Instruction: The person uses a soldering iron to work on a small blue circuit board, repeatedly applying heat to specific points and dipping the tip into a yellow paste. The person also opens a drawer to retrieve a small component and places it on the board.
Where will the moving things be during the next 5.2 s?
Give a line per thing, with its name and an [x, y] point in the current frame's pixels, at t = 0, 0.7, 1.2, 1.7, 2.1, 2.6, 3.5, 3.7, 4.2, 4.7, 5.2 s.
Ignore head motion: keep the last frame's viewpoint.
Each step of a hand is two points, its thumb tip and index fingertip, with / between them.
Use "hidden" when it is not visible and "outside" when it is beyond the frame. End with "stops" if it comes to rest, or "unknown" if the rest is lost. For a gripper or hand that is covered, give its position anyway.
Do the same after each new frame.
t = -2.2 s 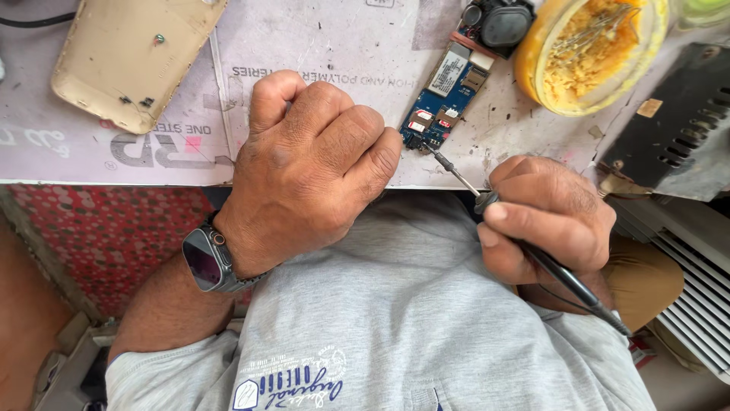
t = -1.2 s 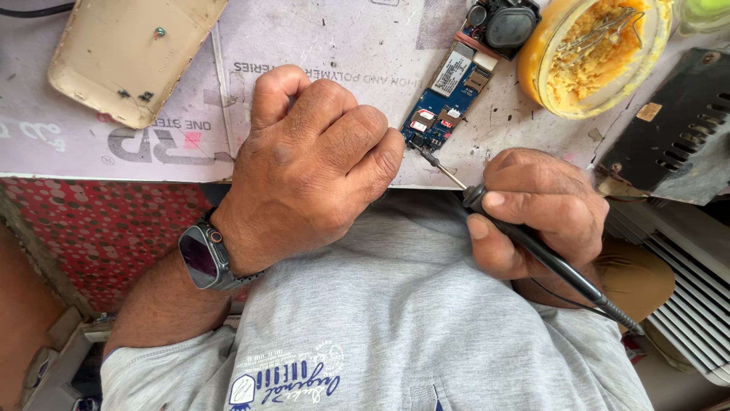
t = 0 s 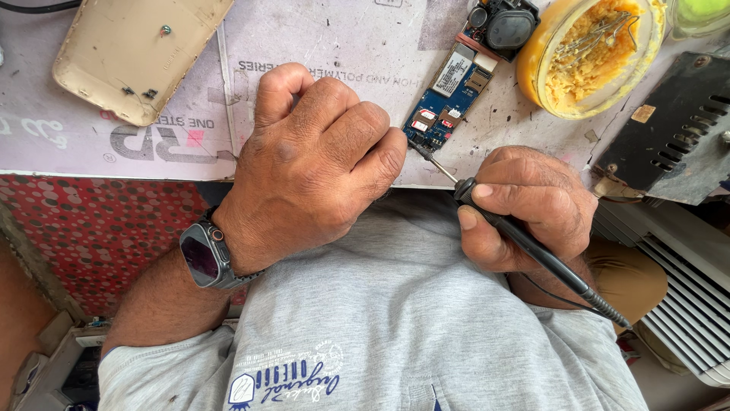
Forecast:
right hand: [459, 201]/[490, 190] [460, 201]/[491, 189] [461, 202]/[492, 190] [461, 201]/[491, 187] [460, 201]/[491, 189] [462, 204]/[492, 190] [469, 209]/[509, 192] [463, 206]/[497, 191] stops

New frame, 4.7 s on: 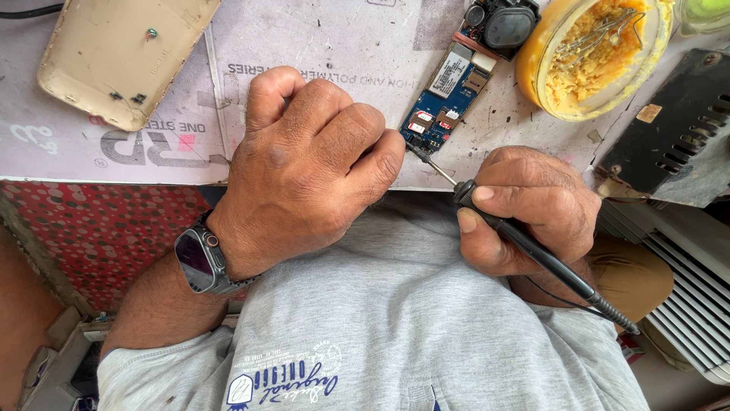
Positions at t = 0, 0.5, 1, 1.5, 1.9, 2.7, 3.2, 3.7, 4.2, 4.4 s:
black soldering iron: [513, 233] [516, 234] [516, 235] [516, 235] [524, 234] [530, 238] [526, 244] [528, 256] [519, 243] [524, 243]
left hand: [374, 161]/[389, 144] [374, 160]/[389, 140] [374, 161]/[389, 142] [378, 164]/[393, 141] [376, 163]/[398, 141] [380, 160]/[391, 139] [393, 149]/[394, 137] [397, 178]/[395, 156] [394, 152]/[396, 138] [394, 150]/[395, 137]
right hand: [457, 203]/[490, 190] [462, 205]/[496, 191] [459, 206]/[495, 192] [461, 205]/[494, 191] [472, 208]/[510, 191] [473, 209]/[506, 192] [473, 220]/[504, 205] [476, 237]/[509, 223] [466, 217]/[498, 205] [469, 214]/[503, 202]

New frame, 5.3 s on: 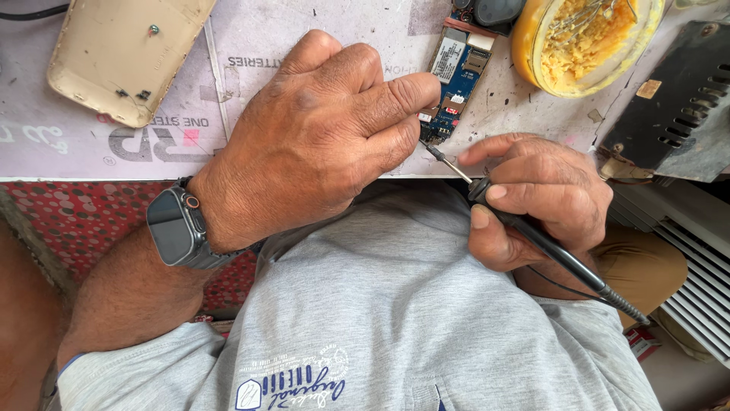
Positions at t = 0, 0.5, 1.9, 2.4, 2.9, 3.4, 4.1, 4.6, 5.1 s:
black soldering iron: [526, 228] [528, 238] [523, 238] [523, 238] [523, 239] [520, 234] [515, 234] stops
left hand: [406, 141]/[400, 128] [403, 156]/[406, 136] [396, 157]/[392, 147] [395, 163]/[393, 147] [397, 155]/[395, 143] [397, 155]/[398, 140] [394, 152]/[392, 141] stops
right hand: [470, 205]/[502, 189] [470, 216]/[504, 200] [467, 215]/[500, 199] [468, 210]/[497, 201] [468, 216]/[497, 202] [466, 207]/[494, 196] [460, 207]/[491, 197] [456, 205]/[489, 192] [455, 201]/[485, 190]

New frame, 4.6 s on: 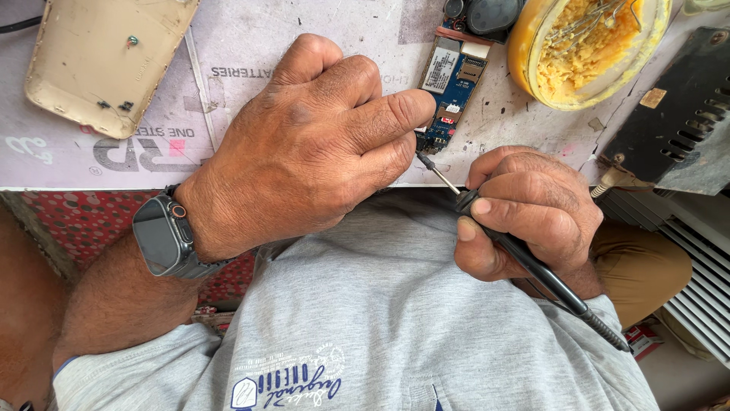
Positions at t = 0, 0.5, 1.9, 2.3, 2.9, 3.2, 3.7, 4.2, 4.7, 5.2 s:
left hand: [396, 161]/[384, 150] [395, 158]/[389, 148] [397, 163]/[394, 148] [397, 163]/[394, 146] [396, 166]/[399, 146] [392, 165]/[396, 145] [392, 168]/[389, 151] [391, 169]/[385, 155] [392, 171]/[383, 155] [387, 171]/[389, 152]

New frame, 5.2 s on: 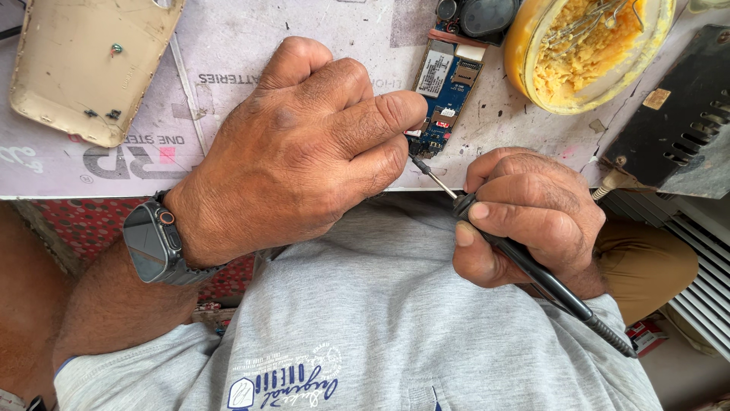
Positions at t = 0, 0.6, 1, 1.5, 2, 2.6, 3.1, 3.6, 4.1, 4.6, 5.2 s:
right hand: [451, 217]/[485, 205] [453, 216]/[485, 204] [453, 216]/[485, 204] [457, 215]/[486, 204] [456, 217]/[489, 204] [455, 217]/[488, 204] [452, 215]/[488, 200] [453, 217]/[486, 202] [454, 217]/[487, 202] [452, 218]/[487, 203] [467, 226]/[501, 213]

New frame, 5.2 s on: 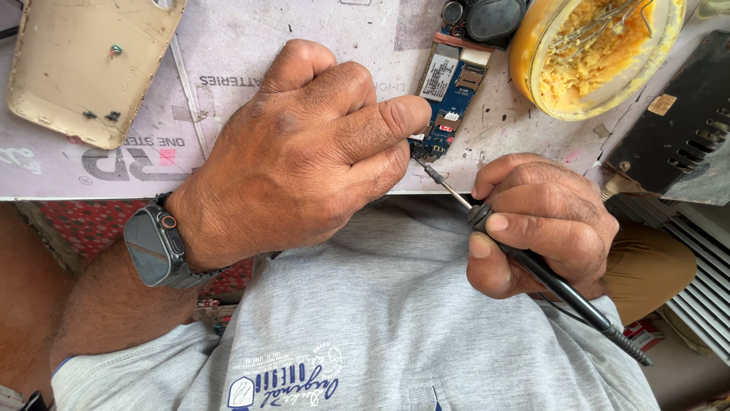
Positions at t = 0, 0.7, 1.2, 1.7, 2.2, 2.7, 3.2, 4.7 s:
black soldering iron: [527, 258] [525, 257] [530, 253] [529, 248] [529, 245] [528, 247] [525, 247] [513, 243]
blue phone circuit board: [446, 95] [444, 96] [446, 93] [447, 88] [447, 86] [443, 88] [441, 89] [430, 83]
left hand: [393, 174]/[390, 156] [393, 174]/[387, 156] [393, 172]/[390, 155] [395, 161]/[391, 151] [396, 159]/[388, 148] [391, 160]/[385, 148] [389, 162]/[383, 148] [375, 146]/[369, 150]
right hand: [468, 229]/[504, 216] [469, 228]/[506, 217] [474, 222]/[510, 213] [475, 217]/[508, 209] [474, 213]/[510, 203] [471, 214]/[505, 206] [469, 215]/[502, 206] [453, 211]/[482, 200]

